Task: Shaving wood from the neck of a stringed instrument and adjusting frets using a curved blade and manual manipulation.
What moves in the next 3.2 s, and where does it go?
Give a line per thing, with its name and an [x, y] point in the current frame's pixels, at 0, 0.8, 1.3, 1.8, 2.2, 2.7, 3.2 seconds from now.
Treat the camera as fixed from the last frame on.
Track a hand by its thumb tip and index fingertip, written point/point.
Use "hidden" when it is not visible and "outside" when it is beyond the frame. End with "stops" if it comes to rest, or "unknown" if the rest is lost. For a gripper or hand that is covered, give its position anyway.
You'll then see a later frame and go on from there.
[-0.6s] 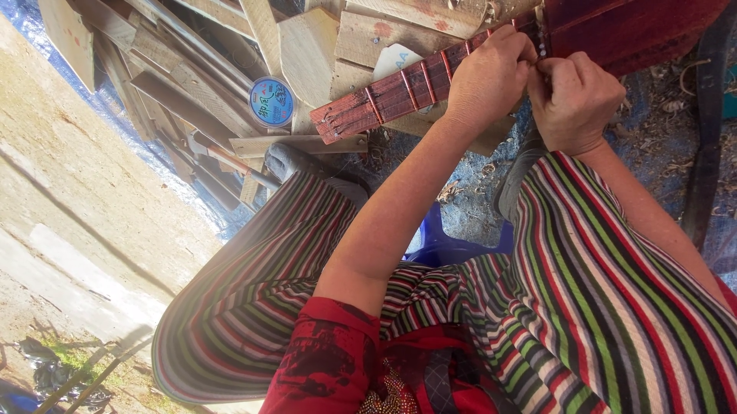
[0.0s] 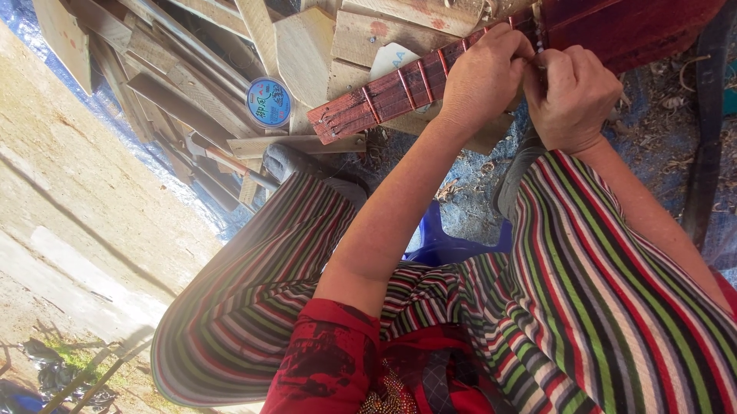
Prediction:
left hand: [517, 60]/[526, 59] [517, 83]/[513, 87] [501, 80]/[503, 68] [507, 68]/[507, 71] [504, 67]/[506, 70] [517, 53]/[511, 62] [511, 55]/[512, 64]
right hand: [521, 54]/[543, 66] [529, 68]/[524, 74] [540, 64]/[540, 73] [545, 60]/[532, 64] [533, 59]/[539, 58] [518, 58]/[552, 54] [524, 51]/[531, 54]

